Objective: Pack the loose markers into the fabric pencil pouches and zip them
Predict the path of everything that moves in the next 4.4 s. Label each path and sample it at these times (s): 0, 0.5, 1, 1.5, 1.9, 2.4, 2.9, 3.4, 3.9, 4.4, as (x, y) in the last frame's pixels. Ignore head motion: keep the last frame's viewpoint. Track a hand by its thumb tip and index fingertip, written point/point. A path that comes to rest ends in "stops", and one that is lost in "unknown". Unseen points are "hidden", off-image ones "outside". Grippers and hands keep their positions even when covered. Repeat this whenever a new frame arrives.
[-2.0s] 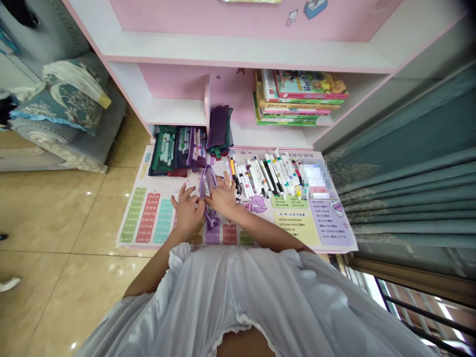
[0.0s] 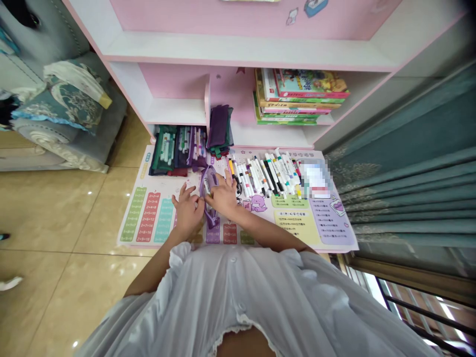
yellow and black marker: (233, 171) (233, 171) (233, 171) (233, 171) (233, 171) (233, 171) (232, 170) (231, 170) (221, 179) (209, 188)
white marker: hidden hidden hidden (226, 168) (225, 171) (208, 186) (209, 193) hidden hidden hidden
right hand: (206, 195)/(211, 195) (226, 178)/(228, 179) (231, 180)/(231, 175) (228, 177)/(228, 171) (227, 181)/(228, 183) (208, 195)/(211, 196) (217, 180)/(221, 183) (231, 178)/(234, 174) (222, 188)/(224, 191) (208, 195)/(212, 192)

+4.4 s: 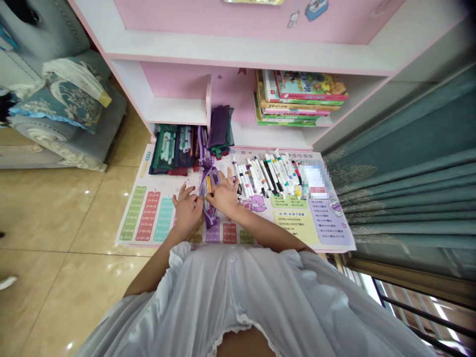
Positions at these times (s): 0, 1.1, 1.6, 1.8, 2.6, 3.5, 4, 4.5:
white marker: (235, 173) (235, 172) (215, 187) (213, 186) hidden hidden hidden hidden
white marker: hidden hidden hidden hidden (236, 170) (230, 174) (210, 186) (210, 195)
right hand: (208, 195)/(212, 192) (234, 184)/(238, 185) (215, 199)/(218, 204) (211, 198)/(213, 200) (234, 177)/(236, 176) (230, 184)/(231, 188) (210, 195)/(213, 197) (215, 187)/(219, 191)

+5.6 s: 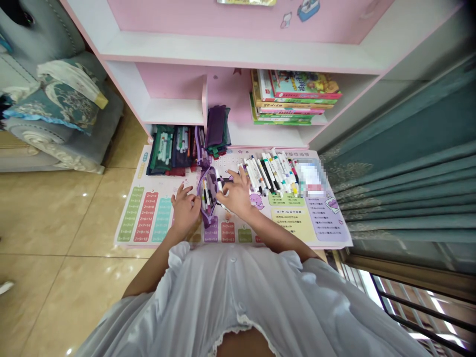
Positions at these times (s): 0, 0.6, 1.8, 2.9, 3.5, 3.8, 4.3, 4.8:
purple mesh pencil pouch: (208, 194) (207, 194) (209, 194) (207, 194) (217, 209) (219, 211) (224, 204) (236, 201)
white marker: (219, 183) (207, 186) (208, 193) hidden hidden hidden hidden hidden
white marker with magenta band: hidden (243, 178) (240, 175) (210, 191) hidden hidden hidden hidden
left hand: (197, 197)/(199, 205) (197, 198)/(199, 205) (198, 198)/(199, 206) (196, 198)/(198, 205) (211, 206)/(213, 209) (214, 204)/(215, 208) (205, 207)/(206, 206) (206, 203)/(208, 203)
right hand: (220, 193)/(223, 197) (202, 192)/(209, 194) (239, 184)/(241, 185) (224, 193)/(216, 190) (227, 210)/(225, 212) (228, 210)/(227, 214) (239, 202)/(234, 205) (209, 210)/(209, 201)

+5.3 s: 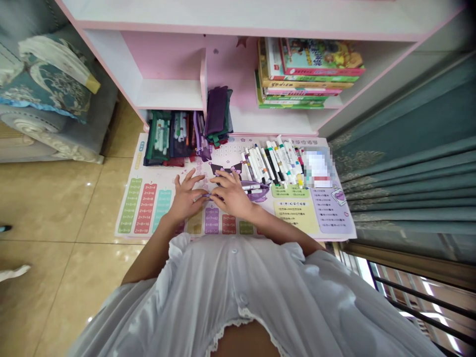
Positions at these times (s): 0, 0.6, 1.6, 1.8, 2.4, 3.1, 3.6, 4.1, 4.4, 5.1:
right hand: (211, 196)/(212, 198) (215, 193)/(216, 198) (217, 193)/(218, 199) (218, 192)/(218, 198) (222, 192)/(222, 197) (226, 190)/(227, 196) (229, 190)/(229, 196) (230, 189)/(232, 195) (233, 187)/(233, 194) (238, 186)/(239, 192)

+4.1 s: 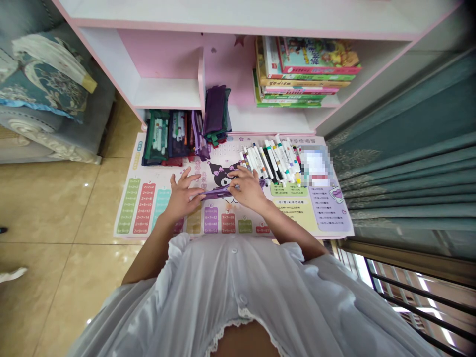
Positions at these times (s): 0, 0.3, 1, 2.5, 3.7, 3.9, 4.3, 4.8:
left hand: (205, 195)/(204, 196) (204, 194)/(203, 195) (203, 193)/(202, 195) (200, 193)/(198, 194) (198, 192)/(196, 193) (198, 192)/(196, 193) (196, 192)/(194, 193) (194, 191)/(192, 193)
right hand: (229, 188)/(231, 194) (231, 186)/(232, 193) (237, 186)/(238, 191) (245, 182)/(246, 189) (252, 180)/(253, 187) (254, 180)/(254, 186) (257, 180)/(258, 186) (260, 178)/(260, 184)

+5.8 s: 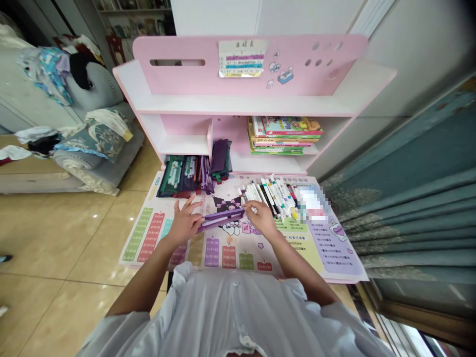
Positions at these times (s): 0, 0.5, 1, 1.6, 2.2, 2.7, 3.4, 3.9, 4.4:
purple mesh pencil pouch: (222, 217) (186, 193) (189, 175) (195, 171) (197, 168) stops
dark purple mesh pencil pouch: (219, 156) (219, 156) (219, 156) (219, 156) (219, 156) (222, 157) (216, 158) (218, 204) (222, 218)
left hand: (203, 218)/(203, 224) (172, 198)/(173, 202) (178, 177)/(182, 181) (186, 173)/(188, 176) (214, 164)/(207, 168) (219, 168)/(207, 165) (205, 165)/(205, 167) (194, 212)/(194, 213) (196, 218)/(193, 220)
right hand: (246, 207)/(245, 212) (232, 214)/(230, 213) (226, 222)/(223, 222) (226, 221)/(223, 222) (225, 222)/(223, 222) (225, 221)/(224, 223) (225, 221)/(224, 221) (240, 211)/(249, 197) (247, 216)/(247, 214)

